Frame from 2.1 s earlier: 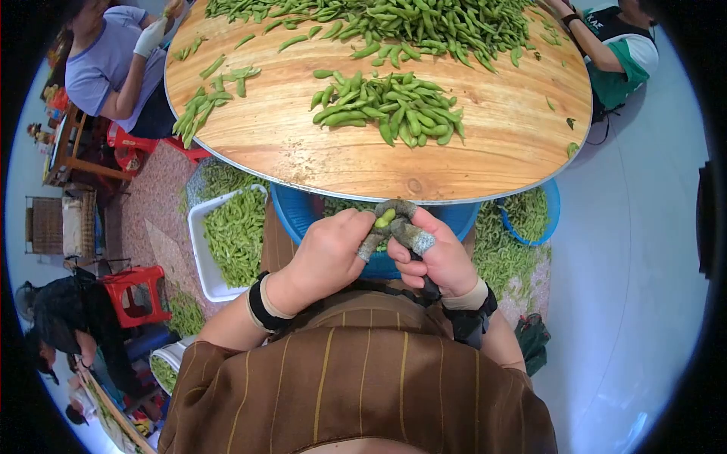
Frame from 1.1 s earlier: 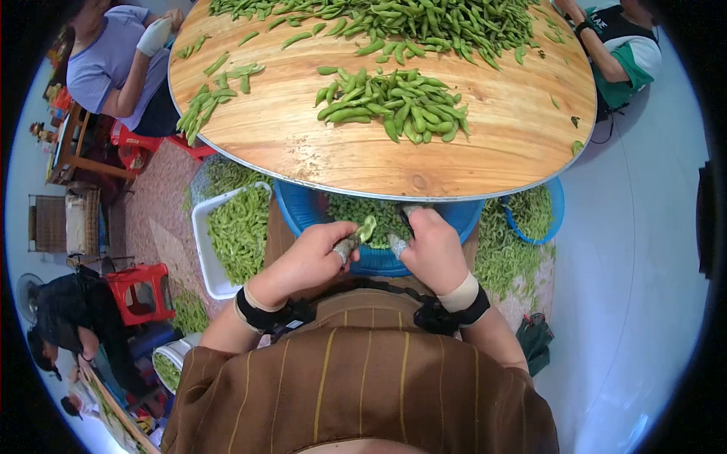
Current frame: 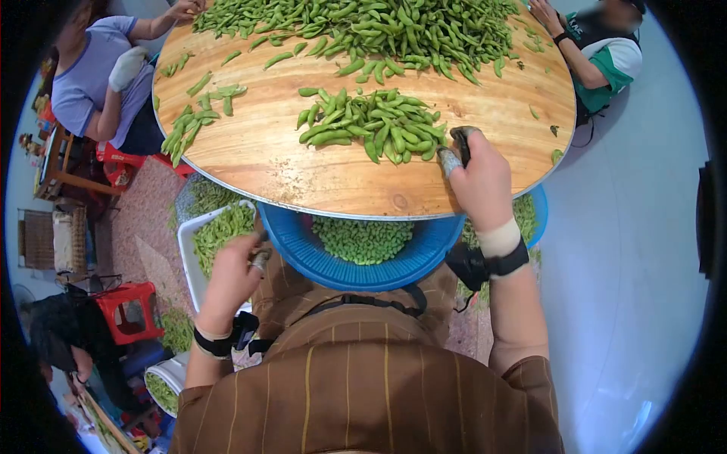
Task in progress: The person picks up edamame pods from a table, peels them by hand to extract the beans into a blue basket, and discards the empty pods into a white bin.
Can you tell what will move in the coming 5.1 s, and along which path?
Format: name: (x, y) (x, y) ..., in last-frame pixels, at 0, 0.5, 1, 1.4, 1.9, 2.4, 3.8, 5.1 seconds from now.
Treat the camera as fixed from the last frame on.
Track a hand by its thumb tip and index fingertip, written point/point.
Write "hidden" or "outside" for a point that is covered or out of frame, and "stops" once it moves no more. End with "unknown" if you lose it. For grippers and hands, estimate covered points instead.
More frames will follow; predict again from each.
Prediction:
green edamame pod: (441, 140) (398, 216) (359, 219) (368, 238) (375, 249) hidden (360, 269) hidden
left hand: (260, 255)/(262, 237) (377, 253)/(388, 239) (358, 235)/(368, 232) (352, 263)/(360, 246) (354, 272)/(362, 254) (377, 217)/(387, 203) (355, 267)/(361, 271) (333, 282)/(347, 268)
right hand: (455, 153)/(461, 139) (410, 234)/(410, 219) (400, 247)/(393, 222) (387, 274)/(381, 255) (387, 274)/(373, 253) (396, 245)/(386, 235) (369, 285)/(362, 279) (453, 168)/(456, 156)

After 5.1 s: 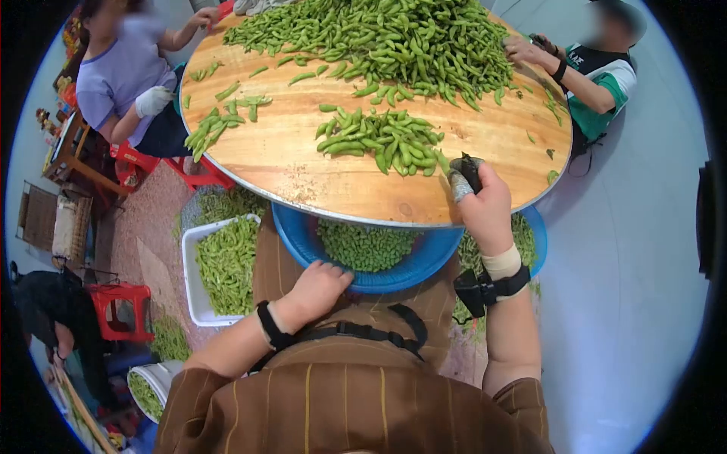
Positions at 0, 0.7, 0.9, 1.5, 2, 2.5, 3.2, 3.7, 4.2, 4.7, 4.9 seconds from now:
green edamame pod: (444, 163) (383, 250) (373, 253) (381, 264) (377, 265) (360, 267) (360, 266) hidden hidden hidden hidden
green edamame pod: hidden (443, 157) (443, 157) (443, 157) (443, 157) (443, 157) (443, 157) (421, 180) (374, 232) (375, 236) (377, 237)
left hand: (335, 292)/(350, 279) (374, 264)/(376, 258) (366, 265)/(372, 262) (375, 275)/(374, 278) (350, 280)/(361, 260) (352, 262)/(352, 279) (347, 271)/(357, 258) (286, 251)/(287, 229) (364, 245)/(374, 244) (361, 257)/(367, 247) (360, 252)/(367, 241)
right hand: (454, 178)/(457, 168) (397, 261)/(394, 248) (387, 276)/(379, 260) (397, 278)/(378, 262) (396, 284)/(380, 268) (378, 283)/(366, 271) (420, 241)/(420, 226) (434, 200)/(436, 187) (384, 261)/(384, 245) stops

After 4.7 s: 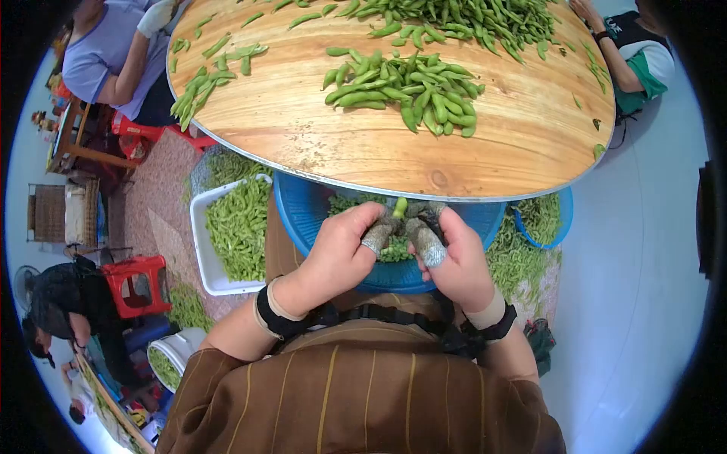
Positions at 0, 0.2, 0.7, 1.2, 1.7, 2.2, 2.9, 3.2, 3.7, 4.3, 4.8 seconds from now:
green edamame pod: (400, 209) (402, 211) (404, 230) (393, 239) (394, 233) (399, 237) (384, 263) (379, 270) (309, 246) hidden hidden
green edamame pod: hidden hidden hidden hidden hidden hidden hidden hidden hidden (444, 140) (453, 174)
left hand: (382, 237)/(389, 224) (381, 231)/(390, 217) (383, 239)/(387, 248) (368, 259)/(381, 242) (380, 247)/(384, 231) (387, 249)/(395, 252) (369, 272)/(384, 273) (359, 284)/(379, 285) (289, 265)/(298, 256) (362, 225)/(375, 196) (400, 172)/(433, 129)
right hand: (417, 237)/(410, 218) (415, 242)/(405, 223) (424, 247)/(402, 230) (407, 265)/(393, 242) (413, 252)/(398, 228) (410, 246)/(411, 223) (382, 276)/(407, 260) (384, 283)/(400, 263) (406, 270)/(395, 253) (471, 164)/(472, 143) (475, 186)/(470, 166)

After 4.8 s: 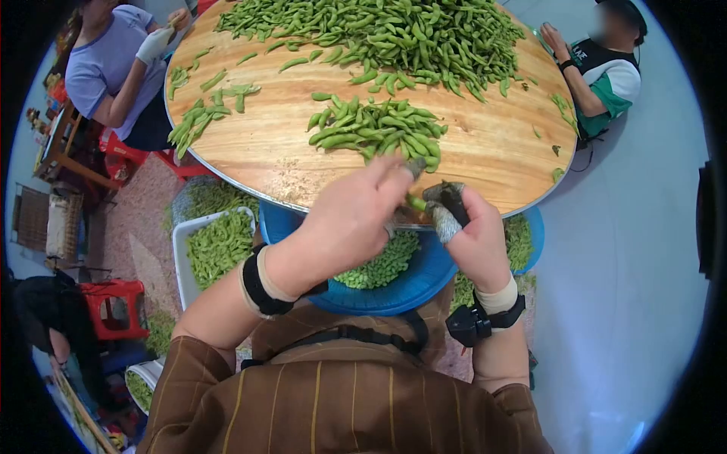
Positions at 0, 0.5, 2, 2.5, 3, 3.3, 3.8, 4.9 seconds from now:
green edamame pod: (417, 203) (390, 241) (342, 314) (351, 305) (350, 327) (350, 305) (362, 288) hidden
left hand: (372, 202)/(399, 167) (381, 267)/(388, 256) (337, 325)/(340, 328) (342, 316)/(348, 314) (341, 324)/(336, 343) (339, 291)/(345, 311) (350, 280)/(344, 302) (350, 225)/(356, 207)
right hand: (435, 212)/(431, 196) (401, 274)/(399, 257) (353, 314)/(350, 315) (375, 290)/(376, 279) (356, 333)/(352, 320) (353, 313)/(352, 303) (367, 286)/(371, 284) (391, 271)/(395, 251)

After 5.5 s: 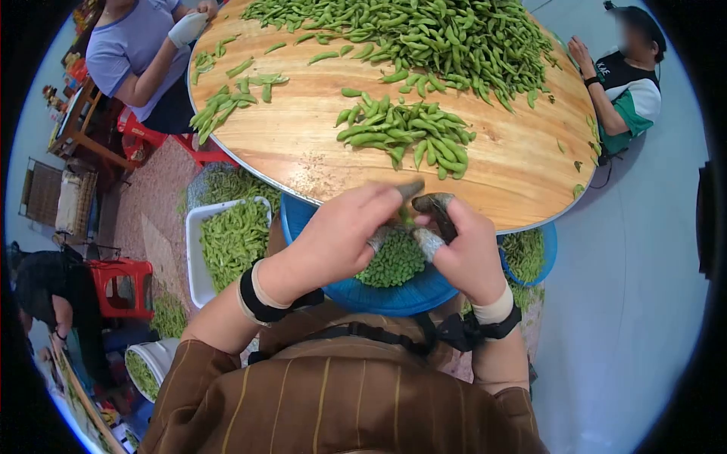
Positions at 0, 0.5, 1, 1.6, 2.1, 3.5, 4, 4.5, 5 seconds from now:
green edamame pod: (406, 213) (410, 227) (412, 239) (408, 246) (407, 244) (402, 248) (403, 261) (394, 263) (391, 273)
left hand: (379, 225)/(411, 187) (397, 245)/(404, 239) (395, 255)/(404, 244) (392, 262)/(400, 261) (393, 258)/(398, 249) (391, 265)/(400, 254) (389, 270)/(387, 268) (380, 273)/(376, 259) (379, 285)/(380, 274)
right hand: (426, 233)/(424, 210) (426, 261)/(424, 230) (423, 273)/(407, 250) (424, 273)/(407, 253) (416, 273)/(404, 245) (422, 280)/(407, 256) (416, 277)/(400, 258) (407, 276)/(396, 271) (406, 279)/(394, 276)

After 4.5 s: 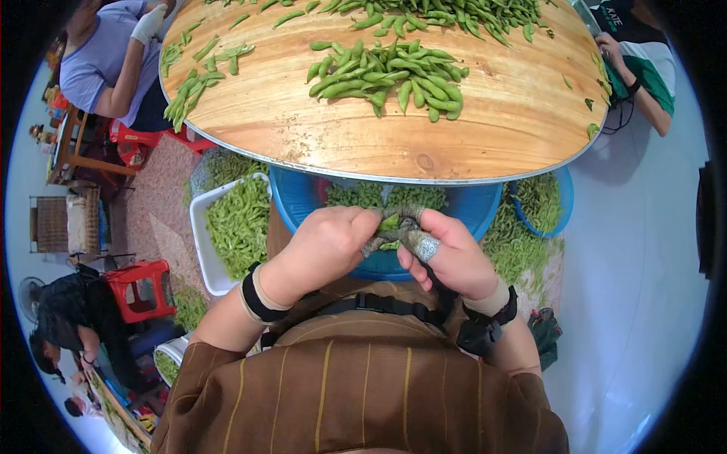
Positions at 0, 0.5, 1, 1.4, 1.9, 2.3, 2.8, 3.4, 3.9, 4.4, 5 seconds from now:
green edamame pod: (389, 224) (386, 235) (391, 234) (394, 230) (402, 236) (381, 236) hidden hidden hidden hidden hidden
green edamame pod: hidden hidden hidden hidden hidden hidden hidden (318, 133) (368, 240) (377, 213) (376, 222)
left hand: (377, 236)/(370, 221) (377, 250)/(377, 238) (374, 225)/(378, 250) (368, 253)/(399, 241) (377, 258)/(399, 247) (371, 261)/(385, 261) (303, 125)/(307, 95) (305, 137)/(314, 125) (344, 250)/(360, 224) (365, 234)/(369, 231) (363, 244)/(362, 235)
right hand: (405, 237)/(392, 233) (405, 241)/(391, 238) (417, 242)/(402, 233) (402, 242)/(411, 223) (407, 249)/(422, 230) (425, 232)/(421, 218) (411, 245)/(416, 238) (391, 247)/(396, 239) (382, 240)/(391, 226) (393, 243)/(380, 223) (391, 241)/(375, 225)

